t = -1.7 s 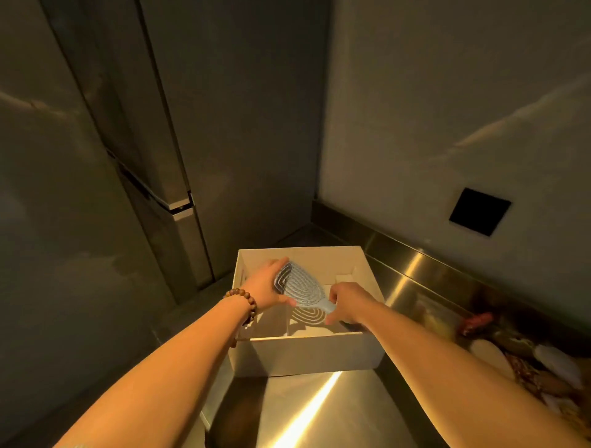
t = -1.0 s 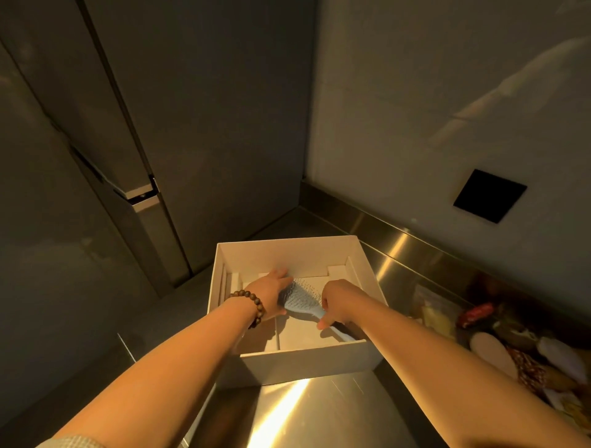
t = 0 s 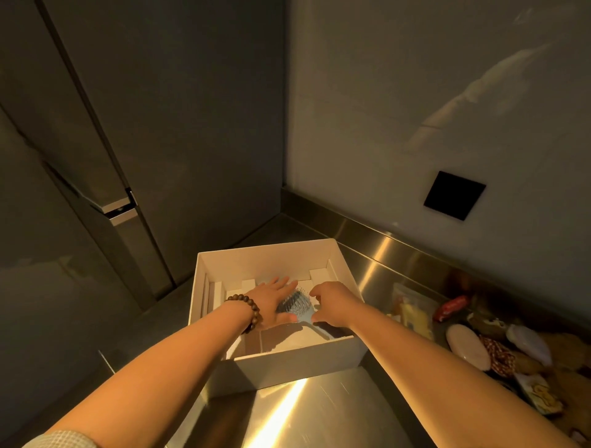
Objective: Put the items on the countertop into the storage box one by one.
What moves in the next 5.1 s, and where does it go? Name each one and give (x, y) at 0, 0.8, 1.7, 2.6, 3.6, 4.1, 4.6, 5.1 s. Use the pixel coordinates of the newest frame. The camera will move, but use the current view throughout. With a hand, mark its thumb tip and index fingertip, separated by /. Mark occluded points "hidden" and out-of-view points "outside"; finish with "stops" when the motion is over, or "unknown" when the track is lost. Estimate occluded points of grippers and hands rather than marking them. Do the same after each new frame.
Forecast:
light blue hairbrush: (303, 311) (319, 320) stops
clear bag with yellow item: (416, 315) (416, 315) (405, 305) (305, 285) (296, 323) (289, 328) (290, 329) (286, 334)
pink oval case: (468, 346) (468, 346) (456, 339) (388, 276) (337, 269) (316, 273) (305, 273) (305, 272)
left hand: (297, 314)/(297, 278) (454, 321)/(440, 277) (428, 340)/(410, 304) (301, 308)/(301, 271) (293, 330)/(303, 286) (290, 320)/(290, 273) (298, 329)/(295, 287) (310, 316)/(301, 267)
right hand: (308, 314)/(310, 291) (493, 339)/(489, 316) (447, 348)/(449, 317) (370, 285)/(377, 244) (325, 278)/(329, 241) (308, 282)/(311, 246) (300, 283)/(301, 252) (301, 276)/(305, 258)

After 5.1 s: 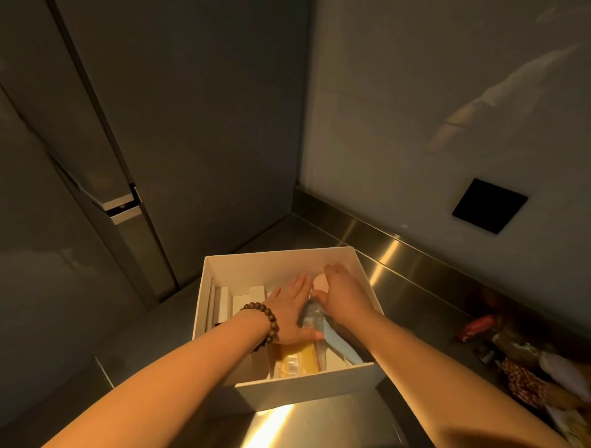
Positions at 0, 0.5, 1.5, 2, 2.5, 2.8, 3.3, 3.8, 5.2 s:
pink oval case: (322, 285) (342, 301) stops
small green and white container: (408, 345) (408, 345) (367, 276) (339, 288) (348, 284) stops
pale pink scrunchie: (459, 427) (459, 427) (459, 427) (459, 427) (459, 427) (459, 427) (459, 427) (459, 427) (494, 426)
left hand: (324, 332)/(315, 276) (344, 326)/(328, 277) (367, 264)/(361, 264) (336, 276)/(328, 282) (339, 303)/(326, 275) (345, 308)/(331, 276) (347, 306)/(345, 272) (423, 311)/(407, 262) outside/(517, 411)
right hand: (315, 287)/(320, 266) (403, 315)/(407, 290) (353, 287)/(359, 244) (389, 291)/(393, 256) (394, 299)/(398, 270) (393, 307)/(396, 275) (399, 311)/(401, 281) (470, 344)/(471, 311) outside

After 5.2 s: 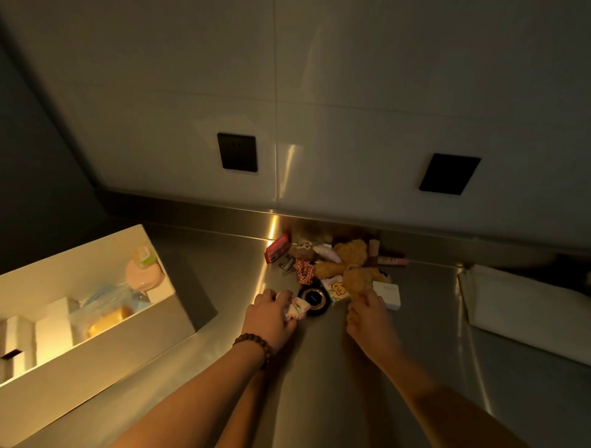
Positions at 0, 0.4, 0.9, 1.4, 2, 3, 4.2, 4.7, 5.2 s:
pale pink scrunchie: (295, 309) (294, 326) (273, 316) (200, 265) (77, 275) hidden (103, 281) stops
brown teddy bear: (353, 272) (351, 299) (350, 296) (261, 246) (140, 241) (76, 264) (113, 320) (92, 331) (92, 331)
left hand: (296, 314)/(292, 290) (294, 334)/(289, 307) (274, 323)/(267, 295) (200, 275)/(186, 242) (82, 282)/(64, 253) (39, 297)/(2, 244) (65, 312)/(63, 287) (219, 273)/(202, 239) (320, 318)/(305, 272)
right hand: (347, 317)/(345, 303) (345, 352)/(346, 335) (349, 302)/(354, 292) (264, 257)/(267, 233) (144, 251)/(139, 230) (95, 265)/(68, 252) (110, 302)/(88, 279) (256, 277)/(246, 255) (371, 310)/(373, 282)

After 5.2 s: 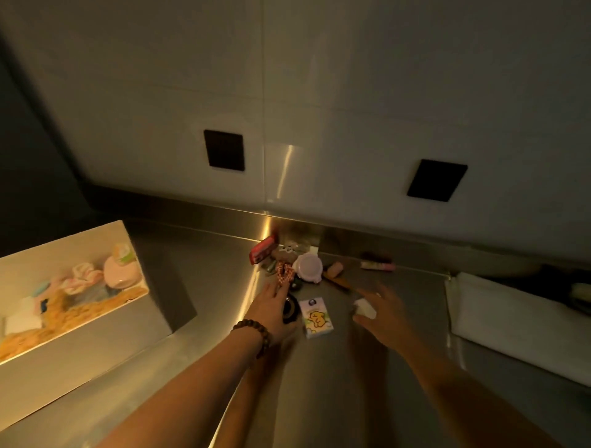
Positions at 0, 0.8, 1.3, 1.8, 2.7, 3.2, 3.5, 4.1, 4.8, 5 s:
black round disc with metal ring: (288, 309) (235, 277) outside outside outside outside (8, 286) (15, 303) (24, 302) (24, 302)
small white square box: (366, 309) (291, 271) (68, 280) outside outside (13, 326) (31, 329) stops
left hand: (302, 321)/(289, 274) (249, 288)/(229, 252) outside outside outside outside outside outside outside (100, 278)/(75, 241)
right hand: (353, 315)/(358, 287) (285, 280)/(283, 253) (78, 295)/(66, 247) outside outside outside (18, 278)/(21, 268) (10, 319)/(7, 295) (31, 291)/(34, 261) (135, 274)/(136, 245)

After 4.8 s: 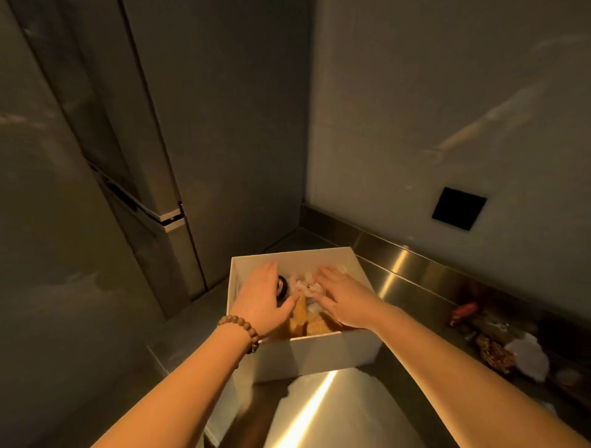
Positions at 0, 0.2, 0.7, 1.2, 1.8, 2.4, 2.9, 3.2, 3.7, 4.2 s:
red-pink flat case: (464, 312) (464, 312) (464, 312) (478, 308) (467, 309) (305, 251) (265, 306) (260, 330) stops
cartoon tissue pack: (540, 431) (540, 431) (540, 431) (525, 406) (511, 378) (366, 283) (317, 275) (328, 275) (295, 276) (268, 274)
left hand: (300, 292)/(282, 261) (368, 301)/(349, 262) (497, 392)/(481, 344) (483, 337)/(475, 301) (474, 313)/(461, 309) (308, 257)/(298, 251) (273, 298)/(268, 283) (267, 309)/(262, 300) (289, 264)/(285, 262) (255, 287)/(244, 257)
right hand: (313, 290)/(311, 266) (389, 306)/(386, 279) (545, 415)/(548, 392) (528, 410)/(533, 380) (508, 382)/(519, 351) (357, 288)/(364, 257) (310, 280)/(314, 252) (319, 279)/(323, 252) (284, 288)/(288, 252) (268, 283)/(262, 258)

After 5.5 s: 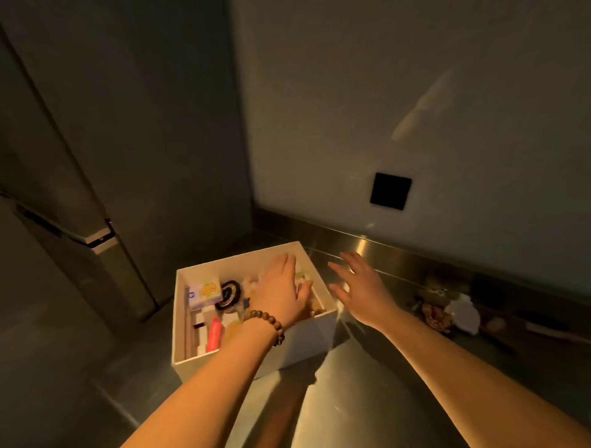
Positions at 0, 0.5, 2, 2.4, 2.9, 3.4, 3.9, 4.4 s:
plush keychain with patterned strap: (434, 306) (434, 306) (416, 289) (347, 208) (235, 226) (226, 299) (222, 319) (222, 319)
lavender round scrubber brush: (464, 314) (462, 314) (434, 302) (381, 240) (299, 243) (276, 267) (264, 280) (262, 285)
left hand: (308, 275)/(291, 247) (452, 319)/(431, 282) (417, 294)/(424, 275) (347, 210)/(351, 185) (238, 226)/(241, 204) (227, 302)/(233, 283) (228, 287)/(225, 264) (227, 289)/(225, 260)
right hand: (330, 280)/(330, 257) (456, 329)/(461, 300) (429, 317)/(444, 277) (372, 261)/(389, 217) (285, 264)/(299, 219) (261, 284)/(271, 244) (253, 291)/(258, 264) (249, 299)/(254, 273)

